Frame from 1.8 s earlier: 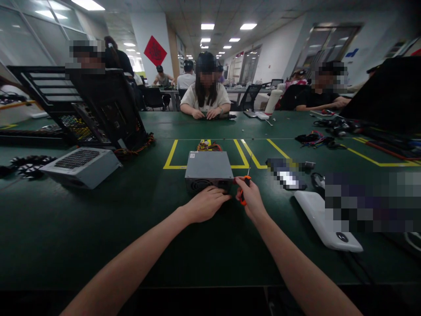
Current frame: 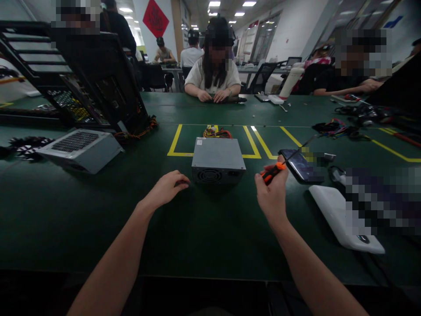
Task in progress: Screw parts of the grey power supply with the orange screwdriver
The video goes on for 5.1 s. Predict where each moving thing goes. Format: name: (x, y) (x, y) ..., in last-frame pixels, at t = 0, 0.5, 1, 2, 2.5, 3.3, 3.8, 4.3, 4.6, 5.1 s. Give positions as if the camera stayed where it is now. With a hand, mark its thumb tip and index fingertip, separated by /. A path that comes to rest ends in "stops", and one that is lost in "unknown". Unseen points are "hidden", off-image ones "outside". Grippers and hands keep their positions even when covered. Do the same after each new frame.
orange and black screwdriver: (276, 170) (256, 171) (244, 176) (260, 196) (254, 201) (242, 211) (236, 221) (233, 230) (226, 236) (227, 240)
left hand: (188, 186)/(190, 184) (194, 192)/(195, 192) (198, 184)/(197, 184) (214, 195)/(215, 194) (212, 194)/(215, 191) (209, 194)/(213, 195) (207, 191)/(211, 181) (211, 186)/(217, 192) (210, 186)/(214, 192) (211, 188)/(213, 194)
right hand: (257, 175)/(273, 156) (254, 177)/(261, 167) (248, 184)/(254, 174) (260, 196)/(281, 186) (247, 205)/(264, 191) (234, 215)/(237, 207) (234, 228)/(233, 232) (237, 241)/(224, 227) (230, 248)/(218, 242) (231, 250)/(218, 245)

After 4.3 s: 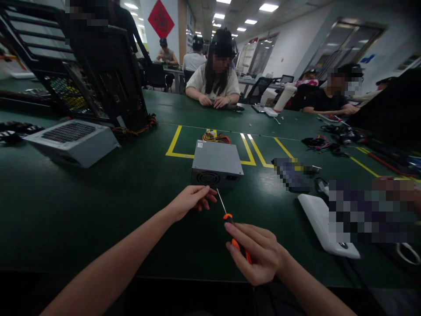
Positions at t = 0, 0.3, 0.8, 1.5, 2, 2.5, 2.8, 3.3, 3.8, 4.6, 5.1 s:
orange and black screwdriver: (234, 231) (227, 237) (227, 241) (230, 237) (225, 237) (224, 237) (231, 223) (231, 218) (230, 216) (237, 215) (242, 212)
left hand: (211, 188)/(216, 194) (210, 188)/(213, 195) (212, 190)/(212, 196) (212, 191)/(210, 196) (211, 190)/(210, 195) (211, 185)/(216, 192) (211, 186)/(216, 191) (211, 187)/(216, 191) (207, 187)/(211, 183) (202, 183)/(208, 169) (197, 179)/(203, 171)
right hand: (236, 242)/(227, 228) (230, 248)/(219, 242) (230, 251)/(220, 245) (231, 251)/(224, 238) (226, 258)/(218, 247) (223, 274)/(216, 247) (228, 253)/(223, 232) (229, 244)/(224, 225) (226, 245)/(225, 228) (232, 235)/(233, 228) (236, 228)/(235, 223)

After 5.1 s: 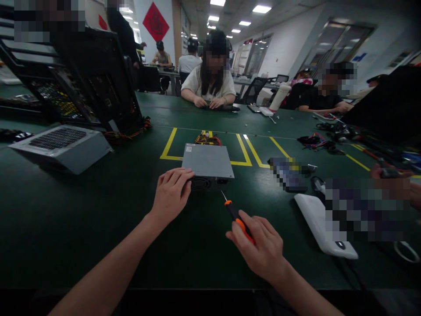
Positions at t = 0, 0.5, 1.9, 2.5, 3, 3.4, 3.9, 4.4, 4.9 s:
orange and black screwdriver: (235, 216) (231, 216) (229, 215) (223, 221) (224, 228) (216, 226) stops
left hand: (189, 183)/(195, 174) (189, 184)/(195, 174) (183, 179)/(193, 174) (199, 191)/(209, 177) stops
right hand: (229, 233)/(228, 228) (229, 230)/(228, 220) (227, 234)/(220, 225) (225, 237)/(223, 220) (224, 225)/(224, 220) (219, 216)/(209, 217) stops

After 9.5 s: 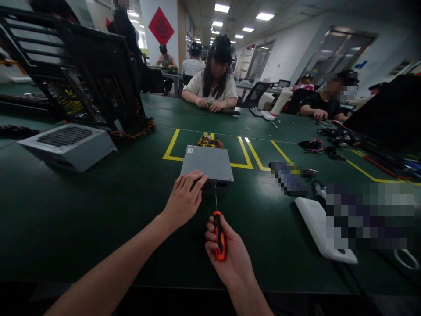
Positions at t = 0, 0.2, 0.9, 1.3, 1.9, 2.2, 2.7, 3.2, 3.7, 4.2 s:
left hand: (199, 190)/(209, 178) (199, 190)/(209, 178) (200, 191)/(209, 178) (200, 191)/(209, 178) (199, 192)/(209, 178) (199, 192)/(209, 178) (200, 194)/(210, 188) stops

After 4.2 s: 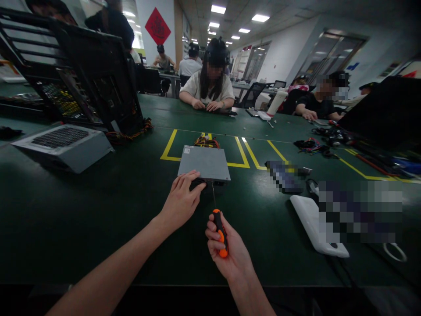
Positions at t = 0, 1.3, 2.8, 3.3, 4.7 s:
right hand: (219, 214)/(213, 216) (218, 211)/(218, 216) (216, 211)/(207, 210) stops

